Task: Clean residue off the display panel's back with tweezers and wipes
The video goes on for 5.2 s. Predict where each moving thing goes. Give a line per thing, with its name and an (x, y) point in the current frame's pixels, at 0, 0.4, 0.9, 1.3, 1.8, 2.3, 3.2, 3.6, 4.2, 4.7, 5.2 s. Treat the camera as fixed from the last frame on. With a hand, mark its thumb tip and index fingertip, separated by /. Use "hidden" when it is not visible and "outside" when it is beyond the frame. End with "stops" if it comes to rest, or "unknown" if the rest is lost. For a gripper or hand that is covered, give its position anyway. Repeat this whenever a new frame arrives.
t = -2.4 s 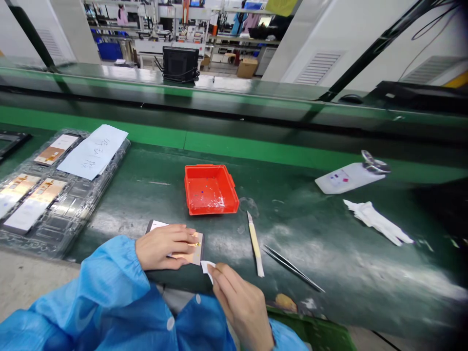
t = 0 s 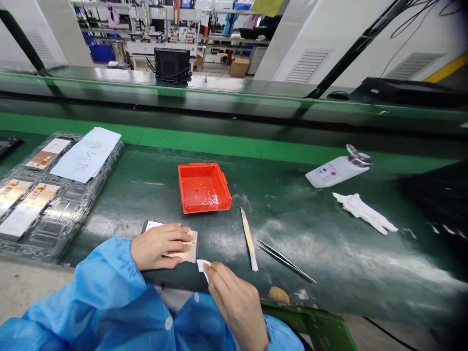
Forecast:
display panel with copper-coloured back: (171, 242) (171, 242) (171, 242) (169, 242) (166, 246) (166, 254) (165, 265) stops
small folded white wipe: (203, 266) (203, 268) (282, 230) stops
pointed metal tweezers: (287, 261) (287, 261) (287, 261) (283, 260) (279, 259) (254, 295) (208, 315) (208, 315) (207, 311) (206, 320) (211, 318)
left hand: (183, 261)/(191, 252) (183, 261)/(191, 252) (182, 260)/(192, 248) (182, 260)/(194, 240) (181, 259)/(193, 239) (183, 271)/(195, 251) (183, 280)/(193, 259) (185, 280)/(193, 259) (183, 277)/(193, 259) (181, 272)/(193, 267) (180, 273)/(194, 266)
right hand: (214, 275)/(201, 266) (215, 276)/(203, 269) (287, 231)/(285, 229) (264, 232)/(264, 224) (278, 252)/(278, 244) (257, 299)/(255, 284) (201, 312)/(200, 311) (200, 313)/(198, 312) (203, 306)/(203, 323) (207, 302)/(201, 315) (204, 314)/(201, 308)

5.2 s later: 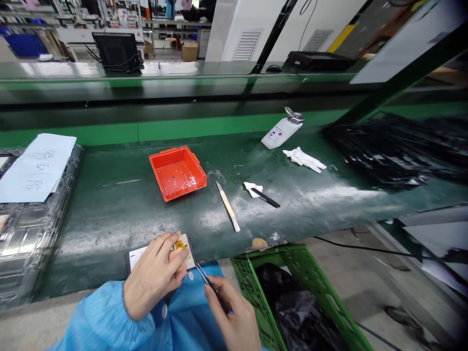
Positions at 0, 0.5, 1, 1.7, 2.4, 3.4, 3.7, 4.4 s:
left hand: (176, 260)/(188, 249) (178, 261)/(188, 248) (179, 259)/(189, 248) (177, 265)/(199, 259) (180, 259)/(193, 243) (179, 259)/(190, 249) (181, 262)/(190, 250) (180, 263)/(189, 255)
right hand: (206, 287)/(203, 283) (210, 285)/(204, 278) (208, 286)/(204, 282) (206, 276)/(207, 284) (206, 273)/(205, 284) (208, 283)/(205, 281) (210, 283)/(206, 284) (205, 275)/(207, 290)

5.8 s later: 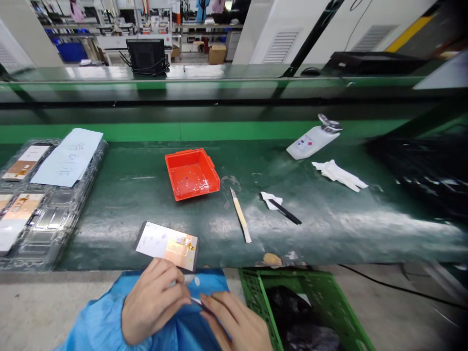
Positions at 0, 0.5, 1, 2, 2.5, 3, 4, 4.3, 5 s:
pointed metal tweezers: (205, 307) (217, 286) (207, 275) (204, 271) (206, 277) (205, 281) (205, 287) (211, 289) (202, 274)
left hand: (187, 297)/(190, 295) (184, 282)/(189, 249) (180, 262)/(193, 243) (181, 264)/(196, 243) (181, 262)/(193, 255) (181, 264)/(190, 267) (179, 261)/(198, 247) stops
right hand: (208, 310)/(199, 300) (218, 287)/(209, 277) (211, 279)/(205, 274) (206, 267)/(203, 272) (206, 276)/(204, 283) (199, 275)/(208, 289) (203, 281)/(207, 296) (206, 287)/(200, 286) (205, 274)/(200, 279)

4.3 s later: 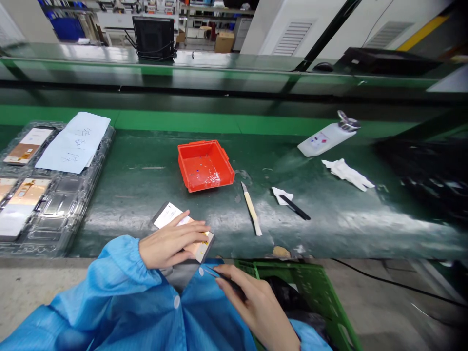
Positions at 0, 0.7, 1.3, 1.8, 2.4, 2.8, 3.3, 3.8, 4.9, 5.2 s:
pointed metal tweezers: (225, 279) (216, 265) (215, 266) (218, 271) (221, 274) (217, 270) (223, 275) (217, 266) (217, 274) (221, 276)
left hand: (194, 254)/(212, 238) (193, 254)/(211, 237) (195, 253)/(211, 237) (193, 253)/(207, 253) (190, 258)/(201, 264) (192, 254)/(207, 246) (193, 252)/(203, 247) (193, 254)/(203, 247) (187, 256)/(203, 268) (188, 257)/(204, 268)
right hand: (221, 277)/(214, 276) (220, 265)/(213, 270) (219, 265)/(214, 273) (213, 267)/(215, 279) (213, 271)/(219, 274) (217, 271)/(217, 279) (216, 272)/(218, 279) (216, 266)/(216, 273) (211, 268)/(215, 277) (211, 275)/(218, 282)

